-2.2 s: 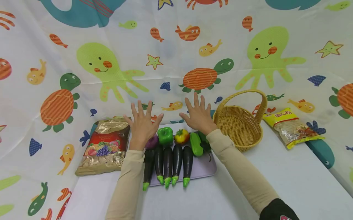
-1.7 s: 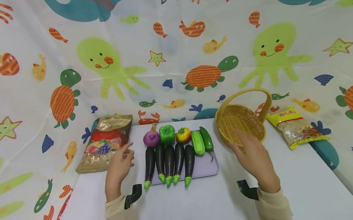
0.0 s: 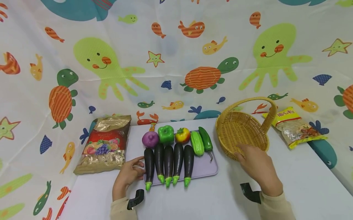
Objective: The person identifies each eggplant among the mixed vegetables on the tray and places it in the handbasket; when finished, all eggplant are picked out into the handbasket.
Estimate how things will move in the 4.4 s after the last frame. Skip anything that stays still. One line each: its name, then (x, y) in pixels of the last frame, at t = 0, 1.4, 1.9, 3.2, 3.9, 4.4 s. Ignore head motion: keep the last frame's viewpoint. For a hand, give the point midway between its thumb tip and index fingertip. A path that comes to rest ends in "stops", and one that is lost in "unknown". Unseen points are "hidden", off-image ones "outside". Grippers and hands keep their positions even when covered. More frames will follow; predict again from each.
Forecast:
dark purple eggplant: (189, 163) (188, 162) (191, 166) (208, 160) (238, 133) (235, 133)

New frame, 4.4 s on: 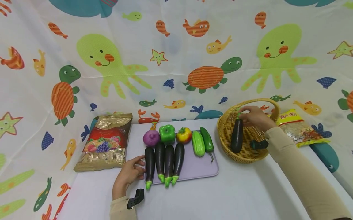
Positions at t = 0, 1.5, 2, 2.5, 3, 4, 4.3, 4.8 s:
dark purple eggplant: (237, 134) (233, 144) (234, 145) (237, 142) (239, 134) (242, 139) stops
right hand: (235, 114) (222, 128) (222, 129) (225, 127) (235, 133) (181, 170) (172, 177) (169, 180)

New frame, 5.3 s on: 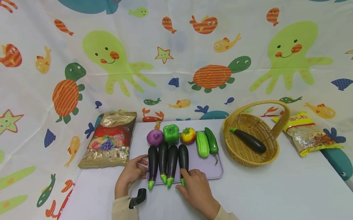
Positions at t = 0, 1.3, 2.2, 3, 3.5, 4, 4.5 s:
dark purple eggplant: (184, 161) (193, 162) (198, 162) (200, 166) (207, 176) (245, 168) (249, 137)
right hand: (175, 181) (201, 174) (212, 163) (218, 159) (222, 157) (255, 140) (252, 115)

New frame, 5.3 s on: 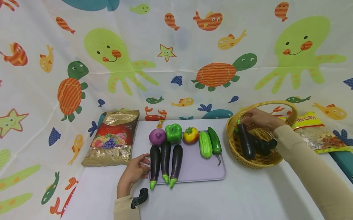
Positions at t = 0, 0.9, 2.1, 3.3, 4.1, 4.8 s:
dark purple eggplant: (256, 142) (256, 142) (256, 142) (254, 145) (249, 145) (244, 138)
dark purple eggplant: (246, 141) (242, 144) (242, 147) (239, 145) stops
right hand: (237, 122) (233, 128) (232, 127) (244, 135) (241, 135) (232, 134)

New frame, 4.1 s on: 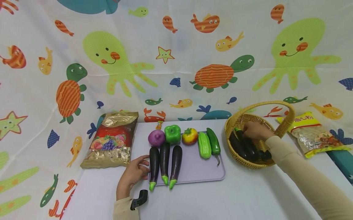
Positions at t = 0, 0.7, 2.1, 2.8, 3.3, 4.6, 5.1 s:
dark purple eggplant: (247, 145) (242, 138) (243, 141) stops
dark purple eggplant: (176, 164) (176, 164) (179, 162) (183, 160) (184, 160) (189, 159) (194, 158)
right hand: (240, 135) (230, 134) (171, 186) (183, 178) (195, 172) (199, 163) (206, 159)

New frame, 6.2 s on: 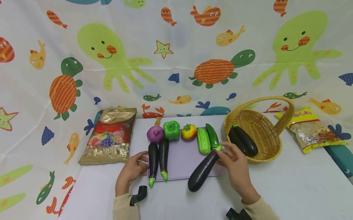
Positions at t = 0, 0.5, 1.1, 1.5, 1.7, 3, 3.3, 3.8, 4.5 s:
dark purple eggplant: (204, 169) (244, 154) (253, 133) (260, 132) (261, 133) (255, 138) (255, 138) (255, 137) (259, 141)
right hand: (216, 148) (248, 128) (250, 111) (251, 111) (250, 112) (241, 123) (240, 124) (240, 124) (241, 119)

